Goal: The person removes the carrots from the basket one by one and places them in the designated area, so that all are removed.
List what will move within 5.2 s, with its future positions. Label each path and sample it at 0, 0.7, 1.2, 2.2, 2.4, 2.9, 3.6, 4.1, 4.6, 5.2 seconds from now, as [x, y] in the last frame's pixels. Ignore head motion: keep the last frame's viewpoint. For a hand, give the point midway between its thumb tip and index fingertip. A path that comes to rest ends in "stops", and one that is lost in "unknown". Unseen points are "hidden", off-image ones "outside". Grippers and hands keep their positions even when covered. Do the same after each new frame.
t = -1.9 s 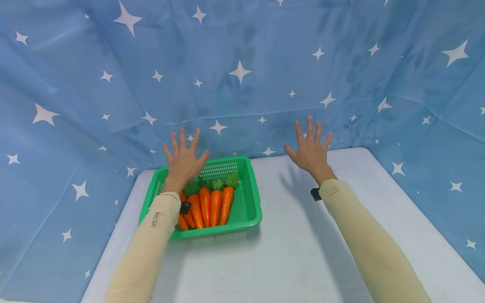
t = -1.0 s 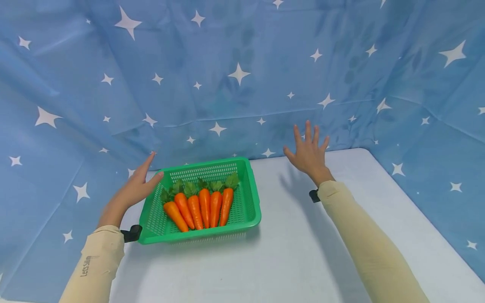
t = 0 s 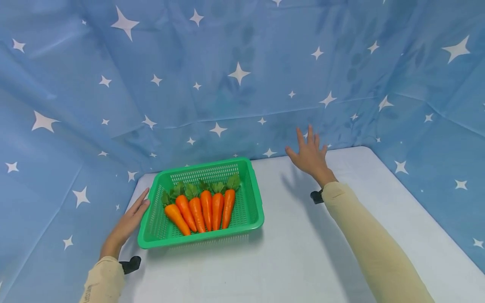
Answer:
right hand: [296, 137] [283, 142] [260, 141] [225, 161] [224, 166] [223, 178] [221, 186] [223, 190] [224, 193] [224, 198]

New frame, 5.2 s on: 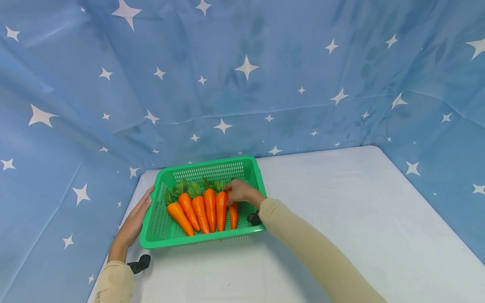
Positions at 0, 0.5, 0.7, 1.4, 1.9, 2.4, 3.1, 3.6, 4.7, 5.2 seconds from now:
orange carrot with green leaves: [233, 209] [232, 207] [230, 205] [231, 196] [244, 187] [263, 183] [281, 188] [284, 198] [283, 204] [283, 203]
right hand: [228, 197] [229, 193] [228, 191] [229, 182] [240, 173] [259, 168] [281, 174] [284, 186] [279, 193] [278, 190]

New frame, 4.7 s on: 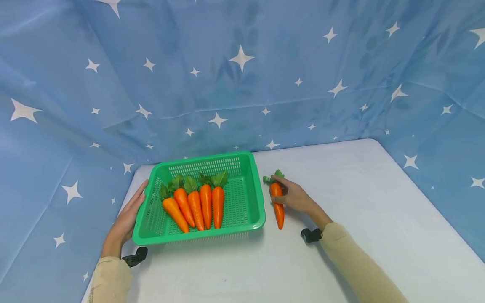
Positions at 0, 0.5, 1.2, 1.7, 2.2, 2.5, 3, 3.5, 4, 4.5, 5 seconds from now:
right hand: [276, 188] [275, 186] [280, 175] [278, 163] [265, 154] [258, 152] [245, 148] [230, 149] [220, 154] [216, 162] [213, 170]

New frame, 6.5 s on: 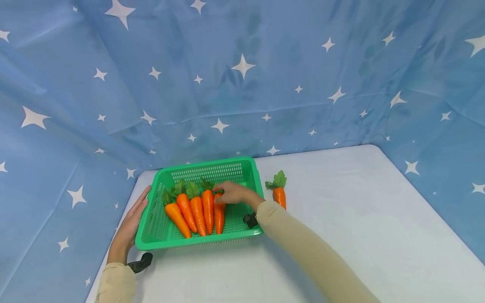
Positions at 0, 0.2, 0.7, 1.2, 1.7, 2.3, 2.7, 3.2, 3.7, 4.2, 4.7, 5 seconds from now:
orange carrot with green leaves: [219, 212] [219, 213] [220, 213] [220, 212] [216, 209] [213, 209] [214, 207] [214, 200] [216, 195] [230, 187] [248, 184] [261, 184]
right hand: [216, 197] [216, 200] [217, 200] [217, 200] [212, 199] [210, 198] [210, 195] [213, 187] [215, 180] [228, 171] [247, 167] [259, 167]

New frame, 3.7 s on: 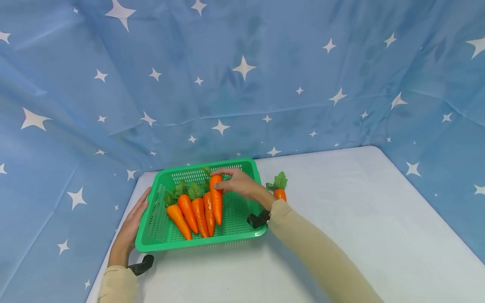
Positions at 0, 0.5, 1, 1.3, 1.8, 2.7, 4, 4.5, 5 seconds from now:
orange carrot with green leaves: [217, 197] [232, 190] [250, 187] [264, 187] [286, 191] [298, 201] [291, 205] stops
right hand: [215, 182] [229, 173] [248, 169] [260, 169] [283, 174] [295, 188] [293, 191] [294, 187] [299, 175]

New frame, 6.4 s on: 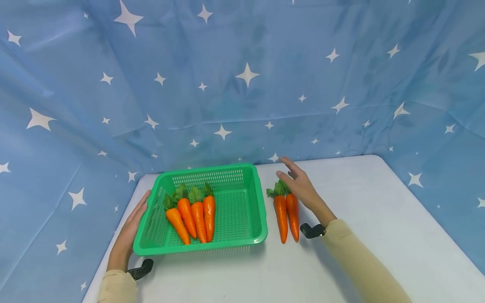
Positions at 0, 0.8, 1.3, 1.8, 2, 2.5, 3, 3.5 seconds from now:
right hand: [282, 166] [253, 160] [237, 158] [223, 161] [219, 165] [210, 178] [208, 194] [207, 201]

